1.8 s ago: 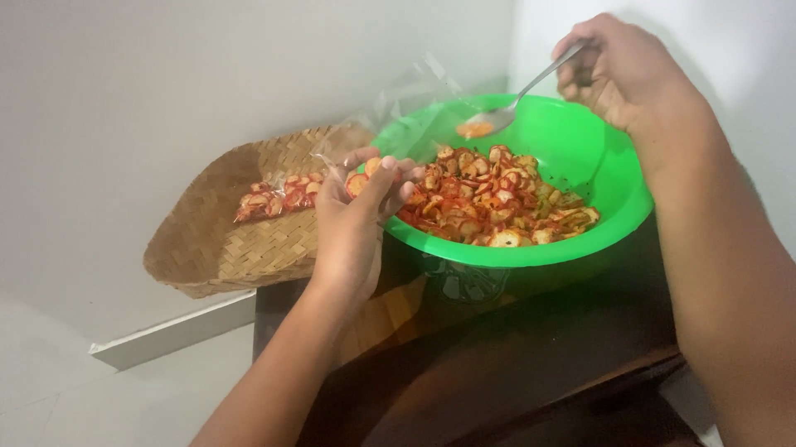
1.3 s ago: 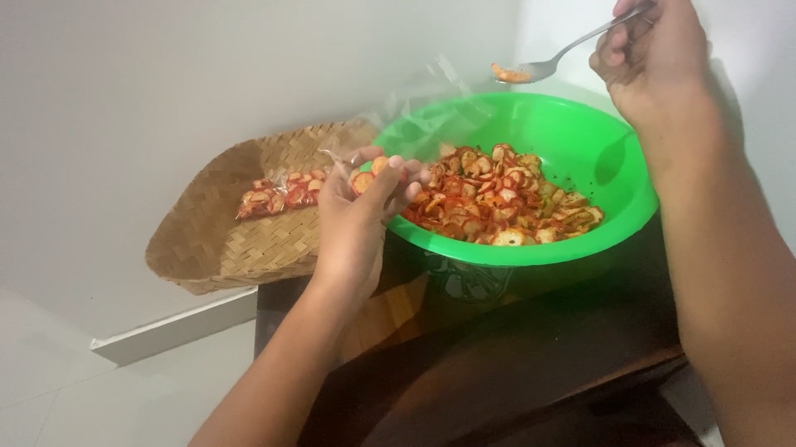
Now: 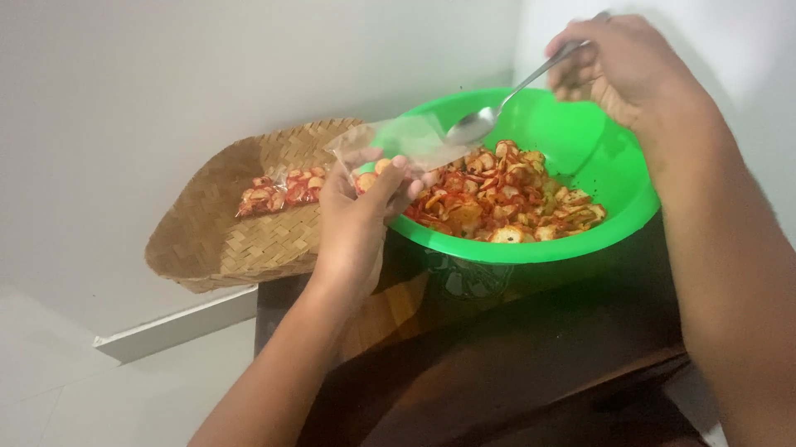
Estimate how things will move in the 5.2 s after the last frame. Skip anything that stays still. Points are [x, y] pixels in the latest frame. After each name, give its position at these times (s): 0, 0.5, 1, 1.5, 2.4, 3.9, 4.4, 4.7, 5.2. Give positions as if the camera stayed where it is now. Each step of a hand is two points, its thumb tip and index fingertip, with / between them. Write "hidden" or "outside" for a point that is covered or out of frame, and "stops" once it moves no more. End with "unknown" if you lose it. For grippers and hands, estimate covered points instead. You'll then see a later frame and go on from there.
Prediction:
metal spoon: [517, 89] [506, 155] [514, 151] [518, 149] [510, 155] [523, 76] stops
clear plastic bag with some red chips: [398, 151] [403, 139] [403, 138] [403, 137] [403, 137] [406, 141] [408, 136] [404, 139] [401, 148]
left hand: [398, 160]/[379, 155] [397, 159]/[375, 154] [397, 157]/[374, 153] [396, 157]/[375, 154] [396, 158]/[375, 155] [402, 156]/[384, 148] [402, 157]/[385, 149] [400, 156]/[385, 150] [387, 150]/[394, 179]
right hand: [568, 25]/[561, 48] [523, 89]/[516, 127] [522, 88]/[522, 127] [530, 86]/[528, 121] [525, 94]/[520, 128] [582, 16]/[559, 45] [594, 16]/[572, 39] [586, 16]/[563, 42] [586, 11]/[563, 39]

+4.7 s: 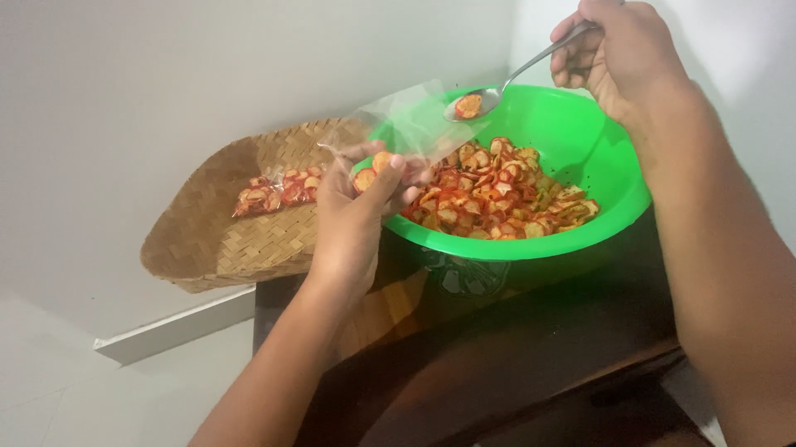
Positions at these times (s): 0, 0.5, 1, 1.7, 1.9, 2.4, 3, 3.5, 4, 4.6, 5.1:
metal spoon: [520, 71] [521, 70] [521, 70] [474, 78] [506, 33] [483, 145] [488, 133] [505, 79] [549, 36] [560, 33] [528, 54]
clear plastic bag with some red chips: [399, 139] [396, 148] [399, 142] [399, 136] [386, 130] [370, 119] [374, 120] [369, 122] [394, 131] [405, 134] [404, 143]
left hand: [395, 157]/[380, 150] [382, 151]/[389, 179] [379, 150]/[390, 175] [403, 162]/[388, 147] [379, 153]/[373, 146] [369, 150]/[365, 142] [373, 149]/[370, 148] [373, 148]/[367, 145] [382, 148]/[380, 166] [391, 146]/[396, 158] [397, 147]/[404, 170]
right hand: [581, 14]/[558, 40] [581, 9]/[558, 37] [573, 5]/[549, 41] [549, 1]/[522, 35] outside [493, 98]/[485, 137] [503, 81]/[498, 112] [549, 28]/[537, 51] outside/[612, 7] outside/[610, 3] outside/[564, 18]

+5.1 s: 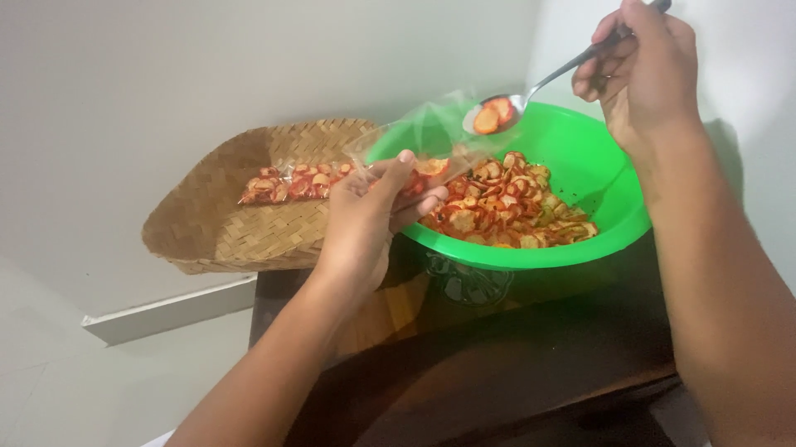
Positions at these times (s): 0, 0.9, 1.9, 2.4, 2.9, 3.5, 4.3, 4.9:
metal spoon: [557, 75] [571, 10] [513, 126] [513, 142] [516, 146] [495, 156] [506, 121] [490, 158]
clear plastic bag with some red chips: [419, 151] [354, 97] [370, 109] [375, 106] [376, 107] [378, 108] [372, 111] [369, 112]
left hand: [411, 155]/[416, 179] [373, 146]/[346, 117] [392, 147]/[368, 125] [397, 150]/[353, 108] [401, 150]/[365, 110] [402, 151]/[368, 115] [399, 153]/[371, 133] [396, 155]/[362, 126]
right hand: [619, 8]/[598, 42] outside/[639, 9] [534, 98]/[520, 121] [540, 91]/[526, 125] [533, 90]/[526, 127] [520, 112]/[508, 142] [536, 67]/[522, 102] [513, 115]/[505, 141]

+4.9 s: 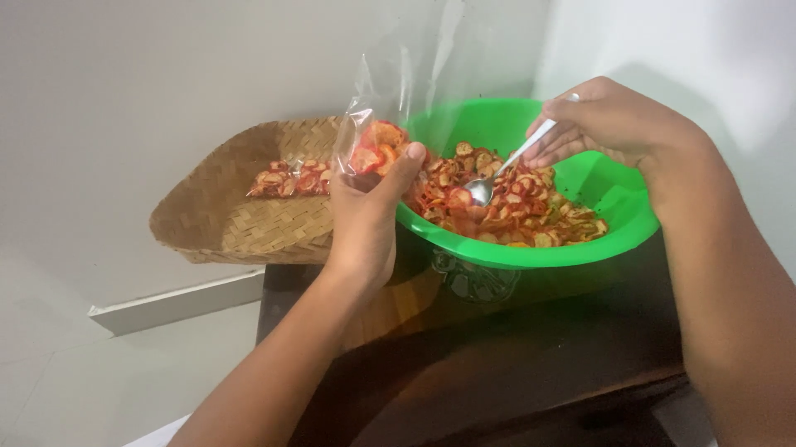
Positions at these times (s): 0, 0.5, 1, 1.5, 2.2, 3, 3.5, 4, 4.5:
metal spoon: [514, 156] [524, 128] [511, 141] [505, 158] [510, 148] [525, 132] [511, 142] [502, 157] [492, 160]
left hand: [419, 149]/[386, 117] [419, 149]/[390, 118] [420, 150]/[403, 149] [421, 150]/[389, 116] [420, 151]/[401, 138] [421, 152]/[396, 126] [423, 151]/[401, 133] [424, 152]/[412, 143] [425, 151]/[415, 165]
right hand: [542, 114]/[531, 140] [563, 81]/[546, 105] [537, 107]/[524, 132] [531, 120]/[514, 148] [538, 103]/[531, 131] [559, 90]/[545, 111] [529, 108]/[517, 140] [536, 111]/[525, 140] [528, 118]/[511, 147]

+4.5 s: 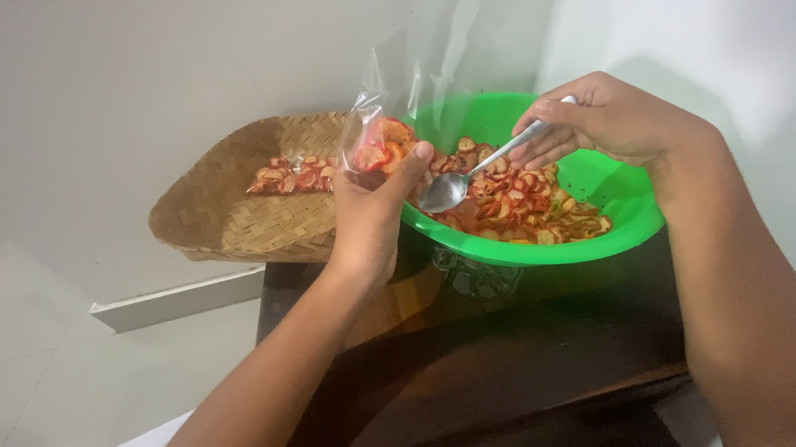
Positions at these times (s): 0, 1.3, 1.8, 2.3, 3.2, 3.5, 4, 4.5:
metal spoon: [494, 156] [508, 154] [540, 141] [515, 158] [532, 161] [519, 171] [512, 139] [535, 156]
left hand: [426, 148]/[415, 161] [423, 150]/[405, 143] [426, 150]/[399, 125] [425, 149]/[396, 121] [424, 150]/[384, 107] [424, 148]/[404, 138] [425, 149]/[398, 131] [427, 152]/[396, 116]
right hand: [531, 113]/[513, 143] [547, 95]/[537, 126] [559, 69]/[561, 106] [538, 85]/[543, 122] [555, 145]/[556, 159] [543, 155]/[564, 170] [532, 125]/[560, 144] [555, 146]/[569, 162]

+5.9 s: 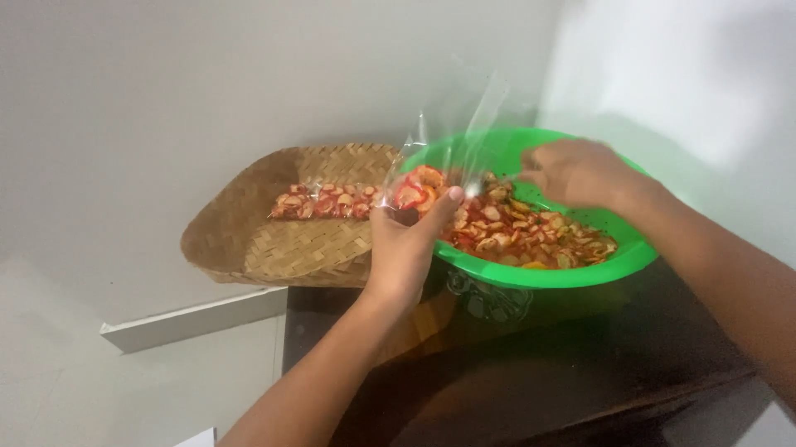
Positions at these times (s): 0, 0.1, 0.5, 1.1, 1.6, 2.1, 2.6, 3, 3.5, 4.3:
metal spoon: [507, 180] [521, 156] [516, 186] [582, 195] [559, 181] [536, 162] [536, 181] [538, 182] [542, 160] [560, 173]
left hand: [465, 194]/[444, 172] [460, 196]/[442, 178] [468, 195]/[443, 171] [460, 194]/[444, 195] [465, 198]/[454, 187] [464, 196]/[444, 181] [465, 201]/[444, 180] [455, 186]/[427, 165] [438, 177]/[427, 172] [445, 181]/[434, 174]
right hand: [538, 164]/[533, 171] [561, 147]/[566, 151] [524, 187]/[520, 192] [612, 194]/[606, 211] [596, 160]/[606, 185] [562, 153]/[565, 154] [561, 173]/[566, 185] [559, 170]/[565, 180] [582, 151]/[583, 162] [594, 161]/[601, 173]

